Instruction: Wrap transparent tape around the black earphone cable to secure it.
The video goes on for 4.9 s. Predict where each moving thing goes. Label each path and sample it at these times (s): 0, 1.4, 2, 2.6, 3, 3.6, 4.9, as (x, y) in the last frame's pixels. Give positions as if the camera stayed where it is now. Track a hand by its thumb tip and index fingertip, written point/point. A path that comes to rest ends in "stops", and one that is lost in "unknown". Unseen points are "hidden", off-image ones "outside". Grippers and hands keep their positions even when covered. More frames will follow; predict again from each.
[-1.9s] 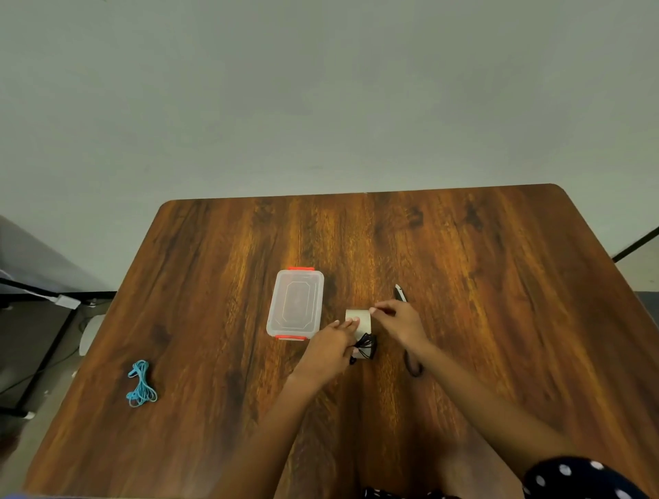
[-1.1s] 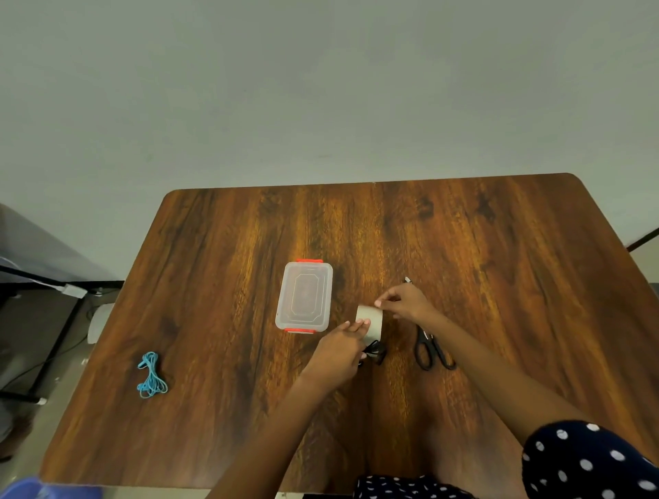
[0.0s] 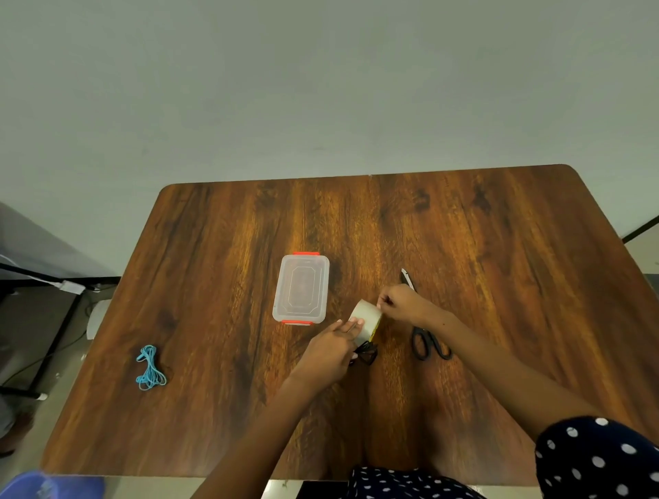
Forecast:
black earphone cable bundle: (366, 352) (363, 358) (365, 361) (365, 366) (361, 361) (322, 320) (294, 332)
roll of transparent tape: (364, 321) (364, 324) (367, 320) (372, 319) (373, 316) (358, 321) (349, 324)
left hand: (354, 349)/(361, 322) (352, 353)/(361, 317) (357, 354)/(365, 323) (356, 361)/(364, 333) (355, 358)/(363, 322) (330, 319)/(335, 304) (292, 330)/(306, 315)
right hand: (379, 303)/(379, 308) (370, 308)/(373, 306) (379, 294)/(381, 296) (385, 289)/(395, 304) (387, 292)/(389, 302) (362, 306)/(364, 314) (418, 333)/(421, 325)

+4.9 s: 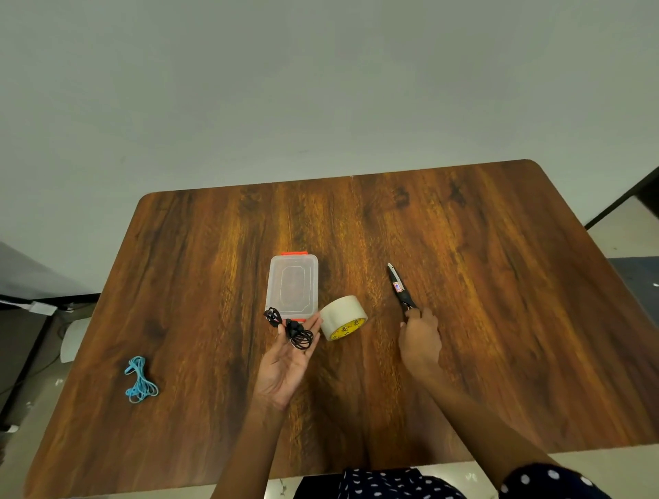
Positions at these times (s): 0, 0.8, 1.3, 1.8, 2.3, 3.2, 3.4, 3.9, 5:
black earphone cable bundle: (289, 328) (285, 328) (281, 333) (281, 332) (283, 333) (280, 336) (279, 336) (279, 339) (277, 332)
roll of transparent tape: (343, 317) (341, 319) (335, 320) (339, 318) (341, 318) (339, 319) (338, 320) (336, 319) (350, 303)
black-handled scissors: (406, 302) (387, 312) (379, 353) (363, 396) (351, 379) (347, 369) (346, 371) (345, 372) (407, 309)
left hand: (287, 326)/(299, 311) (284, 327)/(296, 313) (277, 333)/(291, 315) (279, 333)/(292, 318) (280, 333)/(293, 317) (280, 336)/(292, 320) (277, 337)/(289, 320) (276, 339)/(288, 322) (275, 329)/(290, 313)
right hand: (408, 321)/(410, 314) (386, 318)/(382, 314) (392, 349)/(372, 358) (384, 391)/(363, 398) (363, 380)/(346, 383) (356, 370)/(340, 374) (354, 374)/(342, 372) (355, 372)/(340, 378) (399, 327)/(414, 318)

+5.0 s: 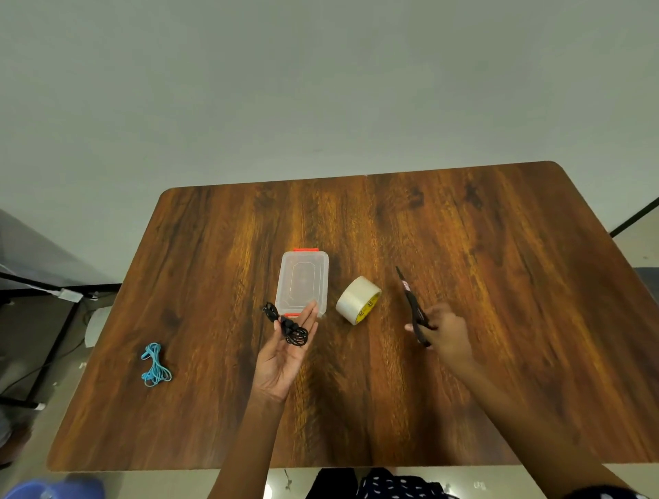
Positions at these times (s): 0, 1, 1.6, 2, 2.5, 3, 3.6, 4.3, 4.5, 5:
black earphone cable bundle: (285, 325) (293, 312) (303, 318) (312, 320) (314, 312) (319, 306) (317, 313) stops
roll of transparent tape: (358, 300) (380, 271) (369, 295) stops
left hand: (283, 322)/(299, 308) (291, 310)/(304, 295) (307, 307)/(318, 301) (320, 310)/(327, 309) (320, 305)/(328, 304) (317, 304)/(326, 299) (318, 310)/(328, 309) (318, 315)/(330, 313) (321, 316)/(332, 315) (319, 315)/(327, 309)
right hand: (407, 327)/(422, 318) (354, 289)/(360, 281) (376, 312)/(369, 309) (340, 305)/(337, 307) (338, 302)/(340, 296) (324, 290)/(324, 282) (334, 291)/(339, 282) (325, 311)/(328, 308) (325, 308)/(329, 305) (325, 310)/(332, 302)

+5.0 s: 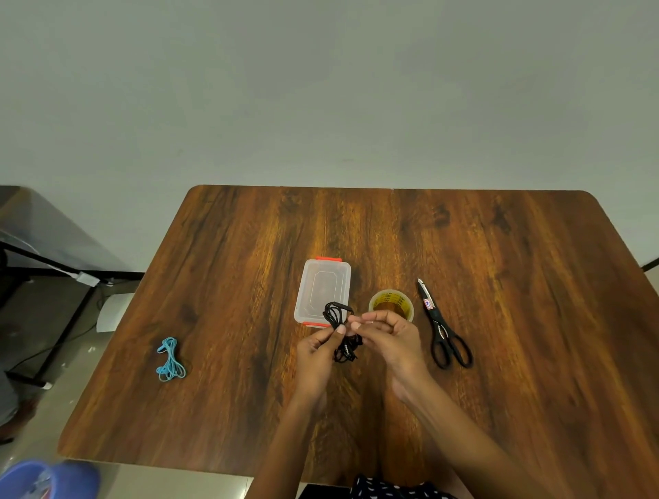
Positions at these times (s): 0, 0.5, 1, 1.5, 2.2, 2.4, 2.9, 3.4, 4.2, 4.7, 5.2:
black earphone cable bundle: (343, 330) (347, 329) (349, 328) (357, 332) (363, 332) (362, 330) (361, 326) (363, 325) (367, 326) (367, 339) (368, 337)
left hand: (343, 328)/(352, 323) (347, 326)/(355, 324) (347, 325)/(356, 322) (356, 329)/(365, 333) (358, 332)/(374, 335) (358, 321)/(375, 328) (353, 321)/(368, 327) (355, 320)/(368, 326) (359, 321)/(372, 330) (369, 327)/(384, 343) (363, 327)/(365, 329)
right hand: (352, 324)/(359, 317) (357, 323)/(365, 318) (356, 322)/(362, 319) (357, 327)/(367, 322) (362, 323)/(371, 323) (362, 321)/(370, 320) (360, 319)/(369, 318) (366, 322)/(371, 322) (370, 329)/(366, 323) (371, 337)/(367, 338) (367, 334)/(366, 329)

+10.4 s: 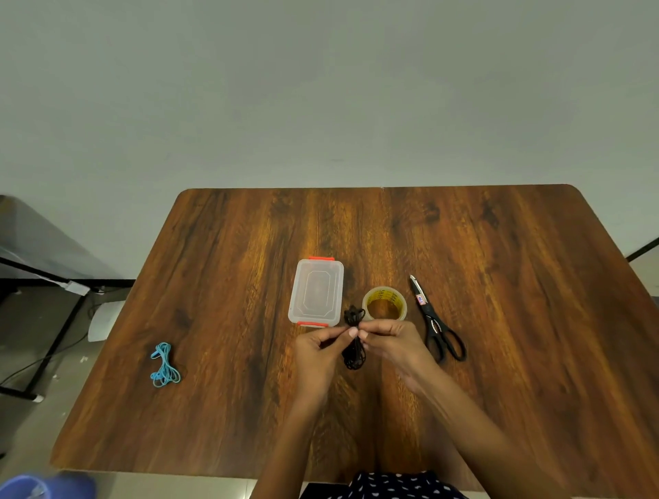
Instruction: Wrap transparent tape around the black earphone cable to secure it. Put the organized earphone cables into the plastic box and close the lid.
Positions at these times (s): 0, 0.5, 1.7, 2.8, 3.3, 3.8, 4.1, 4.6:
black earphone cable bundle: (353, 336) (354, 326) (199, 337) (191, 341) stops
clear plastic box with red latches: (316, 292) (316, 292) (316, 292) (309, 304) (287, 366) stops
left hand: (354, 331)/(355, 323) (352, 328)/(356, 334) (202, 327)/(200, 332) (244, 332)/(249, 326) (251, 360)/(252, 348) (241, 360)/(243, 354) (236, 364)/(239, 358) (235, 364)/(244, 363)
right hand: (358, 334)/(356, 324) (360, 337)/(365, 326) (233, 331)/(234, 327) (293, 336)/(299, 311) (322, 368)/(319, 356) (326, 368)/(328, 361) (329, 368)/(329, 361) (335, 381)/(321, 362)

